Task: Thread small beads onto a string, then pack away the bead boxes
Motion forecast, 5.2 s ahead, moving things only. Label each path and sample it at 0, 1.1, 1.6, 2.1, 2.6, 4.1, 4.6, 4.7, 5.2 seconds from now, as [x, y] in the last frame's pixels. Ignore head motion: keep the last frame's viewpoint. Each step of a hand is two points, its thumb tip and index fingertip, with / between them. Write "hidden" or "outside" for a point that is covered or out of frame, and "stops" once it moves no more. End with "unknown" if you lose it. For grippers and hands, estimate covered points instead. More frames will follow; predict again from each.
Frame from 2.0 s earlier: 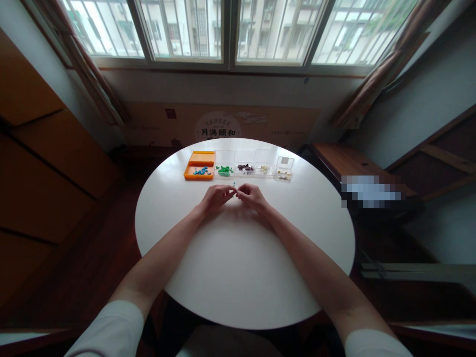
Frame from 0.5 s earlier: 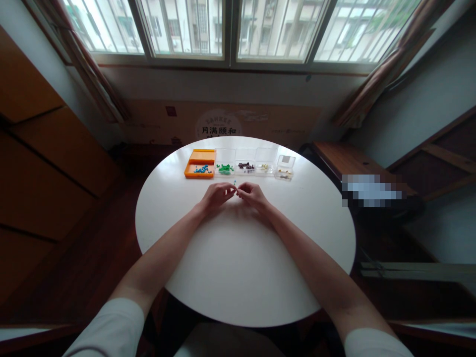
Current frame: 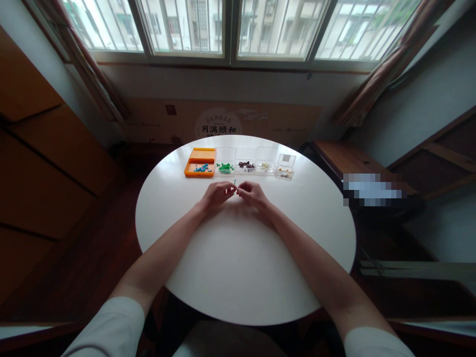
left hand: [234, 191]/[236, 190] [235, 191]/[235, 191] [235, 190]/[234, 192] [235, 191]/[234, 193] [223, 183]/[225, 182] [227, 186]/[228, 187] [236, 189]/[236, 189] stops

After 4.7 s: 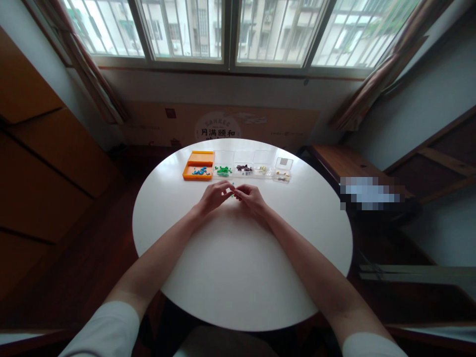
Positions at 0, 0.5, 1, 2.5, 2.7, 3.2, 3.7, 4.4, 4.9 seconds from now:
left hand: [234, 192]/[234, 192] [235, 192]/[234, 193] [235, 192]/[234, 192] [235, 192]/[234, 192] [229, 184]/[225, 192] [228, 191]/[222, 198] stops

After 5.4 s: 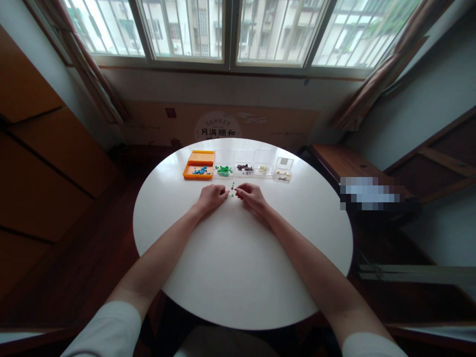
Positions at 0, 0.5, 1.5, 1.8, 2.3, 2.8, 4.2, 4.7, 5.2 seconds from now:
thin string with small beads: [237, 192] [237, 193] [237, 193] [237, 193] [235, 192] [235, 192] [238, 191] [237, 191] [247, 190]
left hand: [229, 192]/[223, 196] [229, 192]/[223, 197] [229, 192]/[223, 196] [231, 190]/[230, 191] [234, 194]/[233, 193] [233, 192]/[233, 191] [228, 184]/[228, 187] stops
right hand: [236, 189]/[236, 191] [236, 190]/[236, 190] [235, 189]/[236, 191] [236, 190]/[236, 190] [236, 190]/[236, 191] [236, 190]/[235, 191] [237, 188]/[236, 188] [236, 188]/[236, 188] [250, 169]/[251, 169]

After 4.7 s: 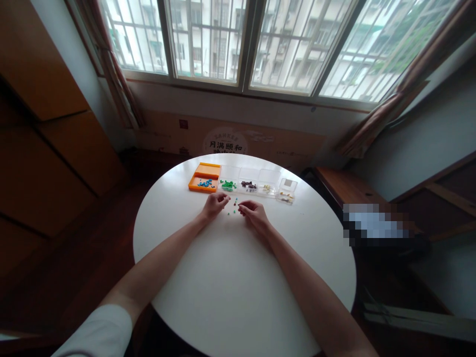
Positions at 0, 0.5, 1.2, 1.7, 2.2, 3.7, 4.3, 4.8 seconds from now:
thin string with small beads: [239, 208] [249, 208] hidden hidden [239, 207] stops
left hand: [230, 198]/[230, 201] [229, 199]/[230, 203] [230, 200]/[231, 204] [230, 199]/[230, 203] [235, 208]/[238, 207] stops
right hand: [239, 206]/[239, 206] [254, 188]/[255, 187] [241, 208]/[235, 203] [240, 209]/[236, 205] [243, 201]/[242, 200] [240, 206]/[239, 204] stops

